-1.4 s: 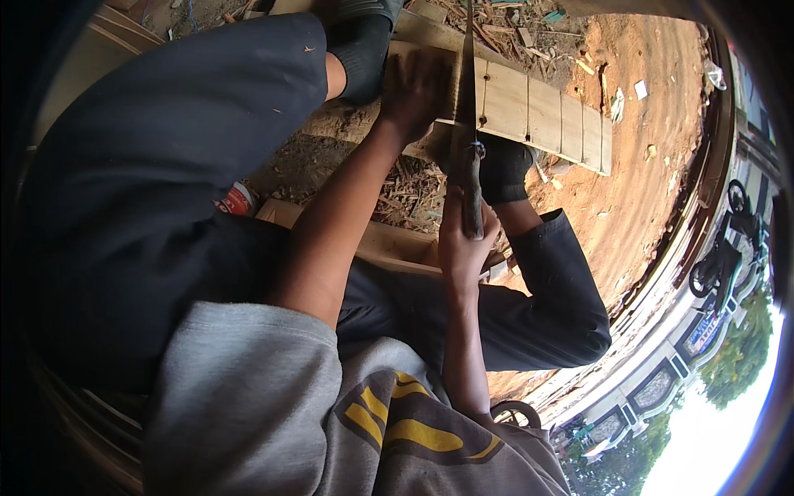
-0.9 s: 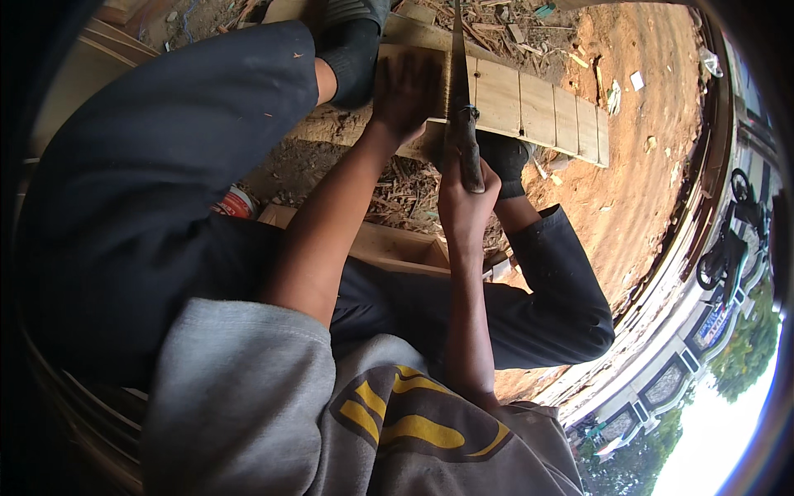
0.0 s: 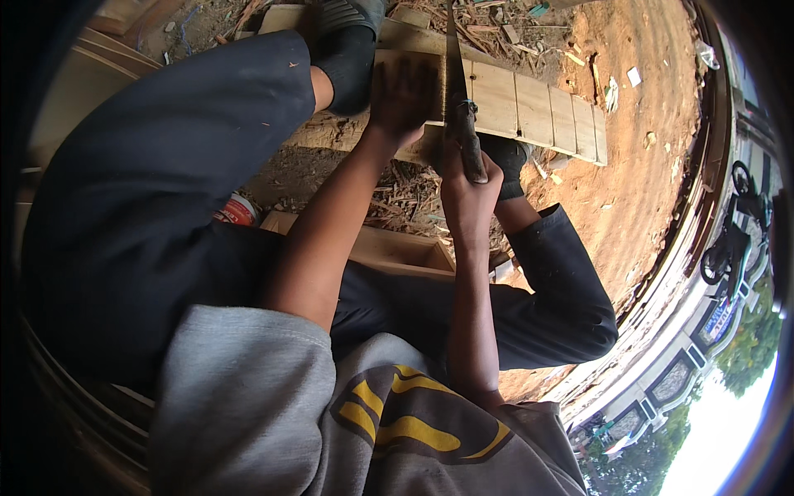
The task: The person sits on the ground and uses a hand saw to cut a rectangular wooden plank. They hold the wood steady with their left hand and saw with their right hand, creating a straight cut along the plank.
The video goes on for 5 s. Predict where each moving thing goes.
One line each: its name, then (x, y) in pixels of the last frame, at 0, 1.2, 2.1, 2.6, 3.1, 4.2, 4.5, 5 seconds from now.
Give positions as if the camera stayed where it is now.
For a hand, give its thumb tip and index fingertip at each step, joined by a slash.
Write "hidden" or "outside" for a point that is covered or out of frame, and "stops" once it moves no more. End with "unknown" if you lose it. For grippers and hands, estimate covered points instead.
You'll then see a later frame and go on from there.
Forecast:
hand saw: (458, 93) (455, 126) (458, 137) (456, 107) (454, 91) (441, 142) (448, 129) (450, 145)
right hand: (452, 156)/(446, 176) (453, 182)/(446, 197) (457, 201)/(453, 220) (450, 171)/(447, 187) (446, 157)/(444, 176) (424, 206)/(425, 221) (433, 197)/(434, 215) (445, 208)/(443, 228)

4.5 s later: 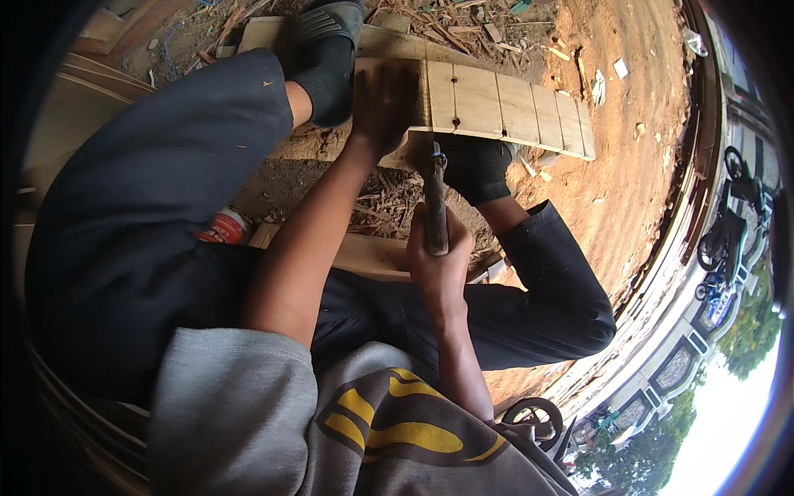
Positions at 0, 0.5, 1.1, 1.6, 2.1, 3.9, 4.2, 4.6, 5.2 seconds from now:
hand saw: (432, 134) (434, 150) (441, 126) (555, 139) (496, 101) (467, 114) (467, 117) (464, 118) (462, 131)
light wooden plank with marked lines: (476, 100) (473, 96) (478, 98) (494, 70) (500, 76) (502, 66) stops
left hand: (400, 113)/(412, 70) (407, 110)/(411, 72) (407, 115)/(413, 73) (415, 63)/(416, 48) (415, 63)/(405, 33) (417, 56)/(406, 34) (418, 56)/(404, 39) (426, 34)/(409, 32) (434, 40)/(411, 36)
right hand: (419, 204)/(421, 222) (432, 214)/(431, 235) (453, 190)/(448, 209) (545, 211)/(533, 217) (494, 175)/(480, 187) (454, 202)/(450, 213) (457, 204)/(451, 212) (452, 203)/(446, 211) (452, 218)/(447, 228)

